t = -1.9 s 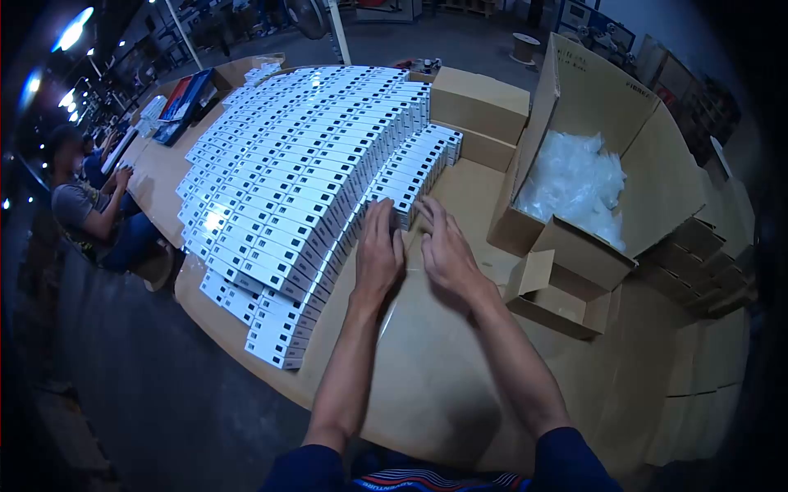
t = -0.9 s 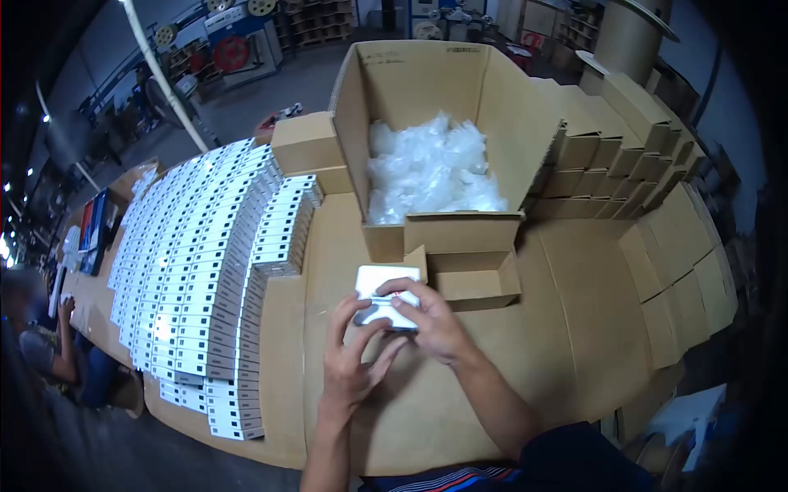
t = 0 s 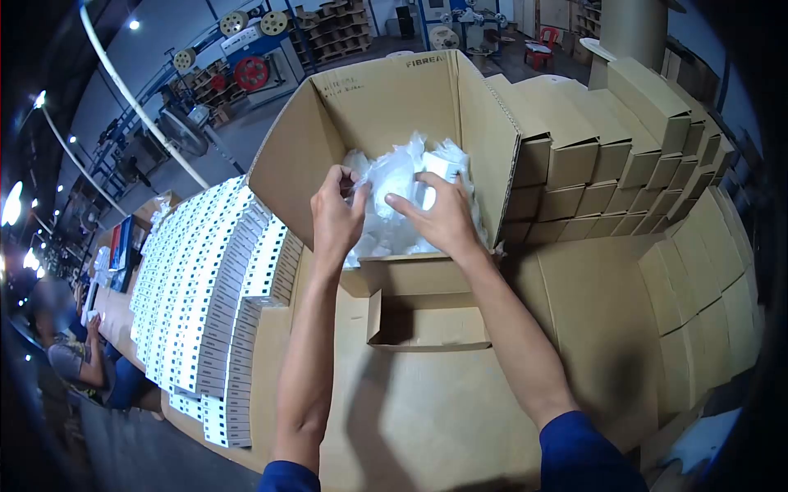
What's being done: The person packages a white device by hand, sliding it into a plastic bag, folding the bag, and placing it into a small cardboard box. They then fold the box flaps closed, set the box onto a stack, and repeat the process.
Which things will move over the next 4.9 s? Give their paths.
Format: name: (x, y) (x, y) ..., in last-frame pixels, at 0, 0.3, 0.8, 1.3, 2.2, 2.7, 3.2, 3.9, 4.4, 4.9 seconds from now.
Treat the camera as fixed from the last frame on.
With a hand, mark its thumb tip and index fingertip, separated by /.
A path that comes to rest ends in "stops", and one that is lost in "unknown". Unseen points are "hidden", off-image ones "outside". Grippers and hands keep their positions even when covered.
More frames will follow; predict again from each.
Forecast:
small white product box: (436, 180) (450, 172) (402, 217) (431, 438) (429, 456) (457, 453) (458, 457) (409, 463) (386, 447) (404, 446)
clear plastic bag: (388, 182) (374, 185) (375, 238) (397, 434) (392, 465) (395, 458) (400, 454) (401, 457) (401, 447) (407, 456)
left hand: (366, 184)/(353, 182) (338, 146)/(337, 161) (335, 199)/(344, 215) (382, 438)/(376, 424) (400, 472)/(388, 454) (409, 466)/(385, 441) (420, 463)/(392, 437) (423, 479)/(392, 435) (373, 441)/(386, 420) (370, 428)/(383, 424)
right hand: (402, 198)/(415, 179) (434, 191)/(440, 190) (385, 251)/(393, 233) (444, 439)/(432, 439) (419, 456)/(425, 446) (430, 457)/(441, 452) (436, 457)/(441, 456) (433, 453)/(428, 449) (421, 455)/(395, 427) (417, 438)/(413, 433)

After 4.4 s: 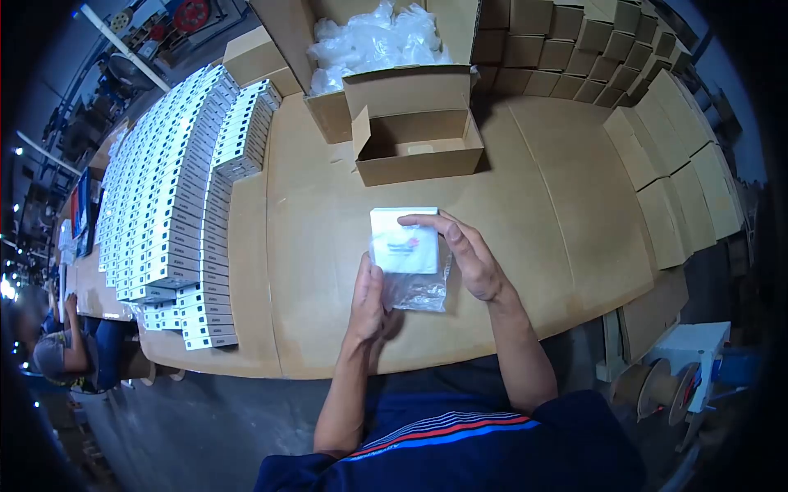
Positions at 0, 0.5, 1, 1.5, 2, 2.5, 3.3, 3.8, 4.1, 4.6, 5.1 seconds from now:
small white product box: (404, 240) (417, 263) (415, 263) (412, 271) (403, 263) (404, 270) (411, 266) (428, 262) (424, 264) (431, 259) (418, 263)
clear plastic bag: (411, 273) (418, 290) (417, 285) (414, 279) (404, 258) (405, 265) (410, 259) (421, 262) (416, 263) (424, 256) (416, 259)
left hand: (379, 265)/(388, 245) (370, 262)/(383, 258) (377, 262)/(381, 260) (378, 255)/(380, 256) (361, 252)/(366, 251) (362, 246)/(368, 243) (380, 245)/(394, 251) (399, 272)/(390, 240) (392, 267)/(388, 239) (412, 286)/(425, 264) (401, 273)/(399, 247)
right hand: (451, 228)/(406, 223) (426, 259)/(420, 256) (433, 255)/(431, 248) (435, 264)/(429, 256) (441, 279)/(436, 271) (428, 262)/(425, 258) (443, 270)/(452, 239) (430, 273)/(432, 246) stops

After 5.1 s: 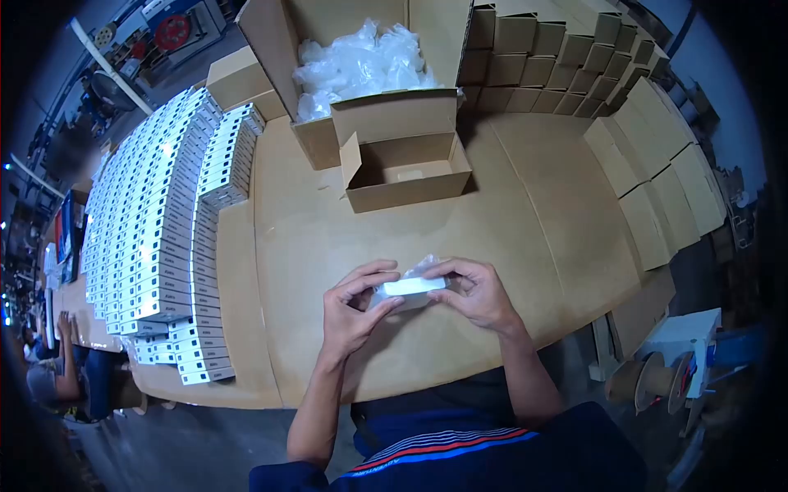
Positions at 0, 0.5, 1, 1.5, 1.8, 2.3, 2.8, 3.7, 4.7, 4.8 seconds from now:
small white product box: (412, 288) (409, 241) (449, 138) (460, 149) (456, 149) (448, 149) (456, 153) stops
small white product box: (219, 196) (219, 196) (219, 196) (219, 196) (219, 196) (219, 196) (222, 193) (271, 191) (452, 60) (444, 66)
clear plastic bag: (410, 284) (403, 240) (444, 135) (458, 147) (454, 146) (446, 149) (456, 151) stops
clear plastic bag: hidden hidden hidden hidden hidden hidden hidden hidden (387, 60) (394, 91)
left hand: (400, 301)/(396, 275) (384, 245)/(370, 208) (371, 212)/(362, 178) (375, 216)/(357, 179) (375, 216)/(358, 180) (338, 228)/(312, 186) (225, 203)/(204, 179) (266, 213)/(258, 195) (354, 41)/(339, 43) (362, 71)/(345, 77)
right hand: (431, 299)/(424, 271) (421, 247)/(419, 223) (444, 143)/(457, 133) (457, 151)/(469, 145) (455, 148)/(462, 137) (435, 158)/(453, 120) (244, 188)/(221, 158) (268, 198)/(257, 179) (419, 66)/(435, 48) (410, 76)/(429, 55)

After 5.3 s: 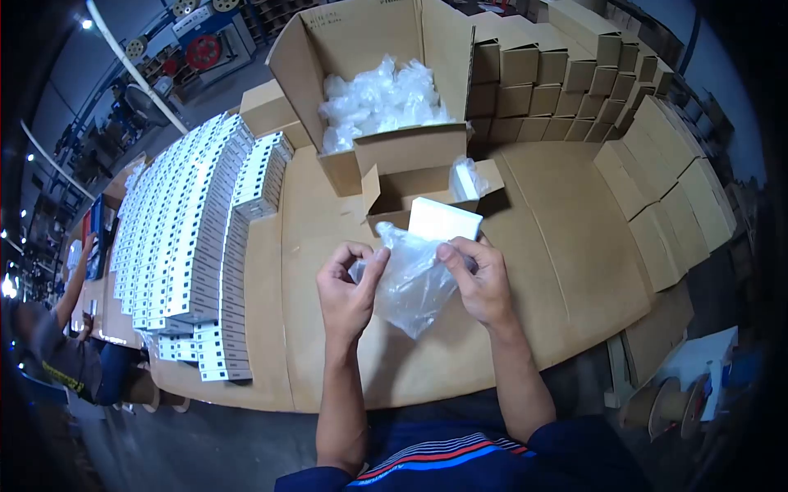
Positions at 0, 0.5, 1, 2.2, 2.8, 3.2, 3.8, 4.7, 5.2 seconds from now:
small white product box: (442, 229) (446, 287) (437, 303) (452, 304) (462, 289) (469, 249) (438, 293) (414, 299) (418, 317)
clear plastic bag: (410, 283) (424, 333) (417, 304) (423, 330) (415, 304) (431, 317) (431, 324) (422, 321) (415, 314)
left hand: (374, 250)/(369, 254) (388, 304)/(394, 299) (378, 309)/(382, 319) (401, 295)/(391, 286) (435, 323)/(412, 292) (435, 334)/(418, 305) (436, 333)/(420, 306) (381, 308)/(400, 297) (377, 309)/(396, 288)
right hand: (441, 249)/(436, 256) (447, 313)/(448, 309) (430, 321)/(426, 319) (443, 329)/(448, 322) (457, 314)/(455, 305) (480, 272)/(515, 233) (447, 281)/(459, 269) (444, 300)/(447, 292) (448, 314)/(451, 308)

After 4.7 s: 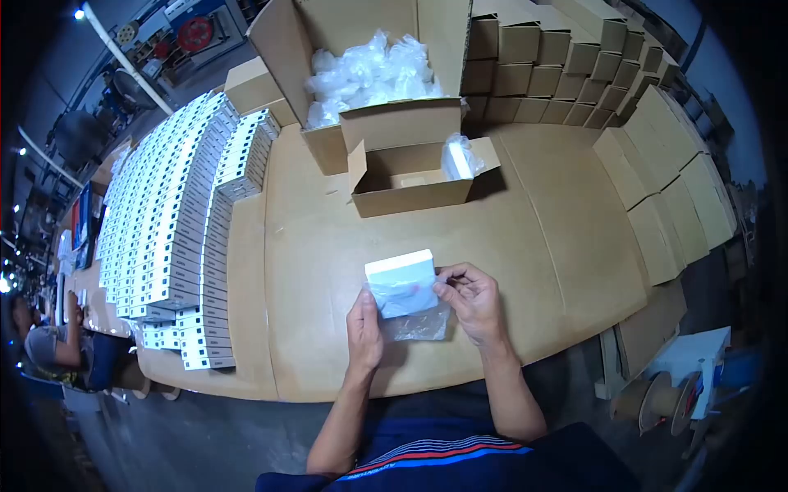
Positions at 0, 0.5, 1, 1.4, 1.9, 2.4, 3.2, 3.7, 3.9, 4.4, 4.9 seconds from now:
small white product box: (401, 284) (406, 304) (407, 300) (411, 299) (412, 305) (416, 302) (455, 150) (455, 158) (453, 161) stops
clear plastic bag: (409, 307) (404, 300) (406, 296) (408, 291) (410, 302) (413, 302) (452, 147) (454, 156) (452, 160) stops
left hand: (366, 294)/(387, 281) (360, 295)/(381, 272) (402, 303)/(400, 281) (380, 282)/(398, 289) (367, 284)/(380, 269) (400, 310)/(402, 289) (381, 236)/(362, 189) (392, 234)/(363, 190) (392, 235)/(363, 191) (340, 232)/(303, 188) (238, 197)/(219, 175)
right hand: (434, 286)/(437, 277) (437, 302)/(441, 296) (430, 287)/(435, 290) (440, 285)/(447, 257) (424, 313)/(421, 290) (430, 311)/(428, 290) (451, 159)/(460, 148) (449, 163)/(457, 156) (446, 170)/(452, 166) (424, 180)/(430, 143) (256, 179)/(234, 155)

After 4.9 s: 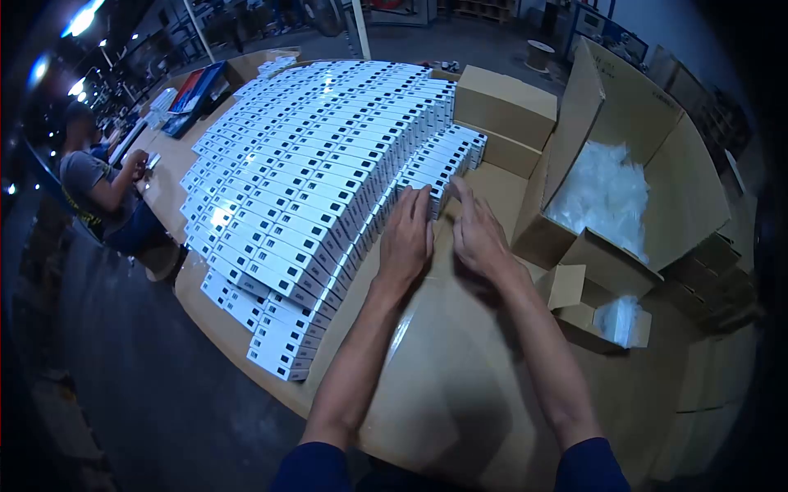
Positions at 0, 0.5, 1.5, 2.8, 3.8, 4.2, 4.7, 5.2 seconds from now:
small white product box: (420, 200) (422, 196) (587, 263) (658, 217) (687, 219) (648, 353) (596, 407) (568, 423)
clear plastic bag: hidden hidden hidden (638, 196) (677, 223) (603, 379) (542, 453) (527, 445)
left hand: (428, 222)/(426, 187) (418, 219)/(418, 188) (575, 273)/(582, 257) (631, 187)/(625, 173) (680, 185)/(679, 152) (577, 370)/(570, 367) (546, 437)/(538, 429) (529, 443)/(513, 414)
right hand: (463, 221)/(457, 179) (462, 200)/(455, 164) (601, 270)/(590, 267) (649, 222)/(650, 222) (682, 239)/(677, 229) (639, 382)/(631, 376) (564, 457)/(587, 431) (553, 447)/(552, 443)

